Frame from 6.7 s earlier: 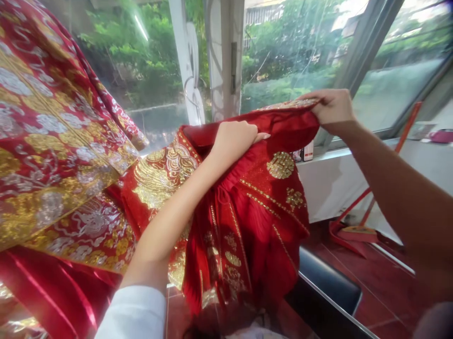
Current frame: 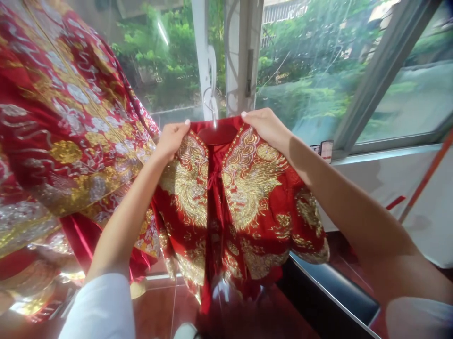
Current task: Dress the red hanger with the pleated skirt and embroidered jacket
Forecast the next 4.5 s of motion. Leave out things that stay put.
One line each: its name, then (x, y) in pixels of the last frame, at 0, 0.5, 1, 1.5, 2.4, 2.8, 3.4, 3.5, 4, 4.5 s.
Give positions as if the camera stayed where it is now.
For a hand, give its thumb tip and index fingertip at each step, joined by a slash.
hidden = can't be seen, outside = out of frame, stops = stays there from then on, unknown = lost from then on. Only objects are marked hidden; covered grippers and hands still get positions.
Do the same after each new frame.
red jacket with gold embroidery: (226, 200) (225, 204) (232, 201) (236, 205) (234, 205) (232, 196) (226, 194) (225, 194) (228, 189) (228, 187)
right hand: (241, 114)/(240, 127) (263, 152)/(266, 150) (258, 223)/(256, 210) (258, 225)/(263, 210) (246, 233)/(256, 220) (252, 238)/(249, 240) (247, 263)/(250, 260) (255, 273)/(262, 270) (289, 279)/(283, 273) (257, 293)/(259, 288)

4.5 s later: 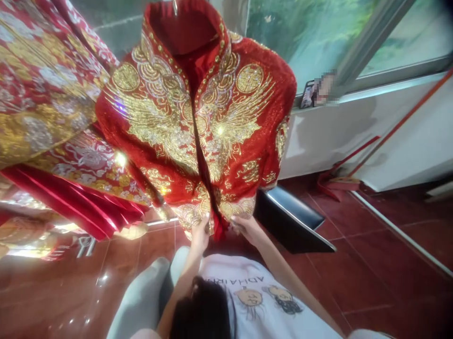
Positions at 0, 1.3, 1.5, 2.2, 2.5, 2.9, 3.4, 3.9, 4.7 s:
red jacket with gold embroidery: (205, 132) (201, 127) (200, 125) (204, 128) (201, 124) (202, 124) (201, 119) (200, 122) (196, 120)
left hand: (210, 215)/(207, 217) (216, 209)/(213, 207) (215, 210)/(211, 206) (211, 216)/(210, 221) (210, 211)/(210, 217) (210, 207)/(209, 211) unknown
right hand: (230, 219)/(233, 216) (222, 212)/(226, 203) (218, 211)/(222, 204) (215, 218)/(219, 226) (208, 209)/(212, 217) (208, 204)/(212, 213) (213, 206)/(217, 209) (228, 207)/(233, 207) (222, 212)/(226, 210)

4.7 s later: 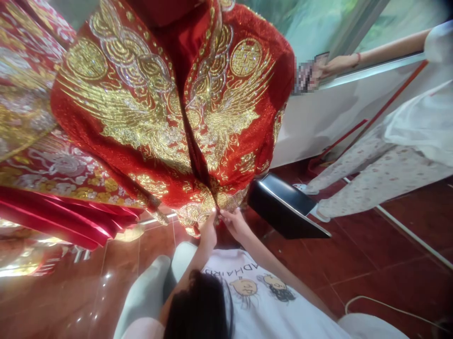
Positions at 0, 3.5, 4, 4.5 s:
red jacket with gold embroidery: (184, 113) (189, 128) (180, 134) (189, 140)
right hand: (220, 211)/(223, 208) (198, 203)/(203, 208) (189, 129)/(193, 132) (234, 31)/(232, 37)

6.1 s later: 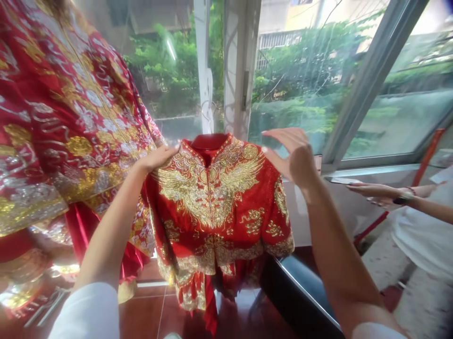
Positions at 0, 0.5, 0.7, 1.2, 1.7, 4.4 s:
red jacket with gold embroidery: (216, 202) (214, 203) (213, 203) (218, 204) (220, 205) (327, 314)
red pleated skirt: (212, 290) (212, 290) (212, 290) (212, 290) (212, 290) (210, 218)
left hand: (180, 147)/(173, 158) (181, 147)/(174, 158) (182, 155)/(178, 155) (186, 156)/(182, 152) (185, 157)/(177, 148) (160, 195)/(153, 189)

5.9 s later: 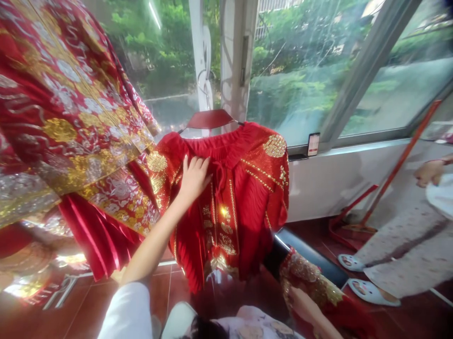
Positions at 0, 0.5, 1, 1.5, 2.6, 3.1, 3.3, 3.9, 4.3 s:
red jacket with gold embroidery: (322, 292) (327, 292) (313, 284) stops
left hand: (208, 173)/(210, 159) (216, 175)/(217, 170) (213, 186)/(216, 183) (227, 235)/(231, 233) (209, 186)/(213, 190) (206, 189)/(209, 189) (198, 196)/(203, 197) (168, 162)/(169, 159) (168, 148)/(166, 153)
right hand: (294, 298)/(290, 304) (267, 265)/(264, 265) (259, 250)/(261, 251) (225, 188)/(210, 179) (217, 194)/(214, 191) (217, 214)/(219, 223) (225, 235)/(228, 244) (261, 156)/(257, 154) (256, 140)/(266, 148)

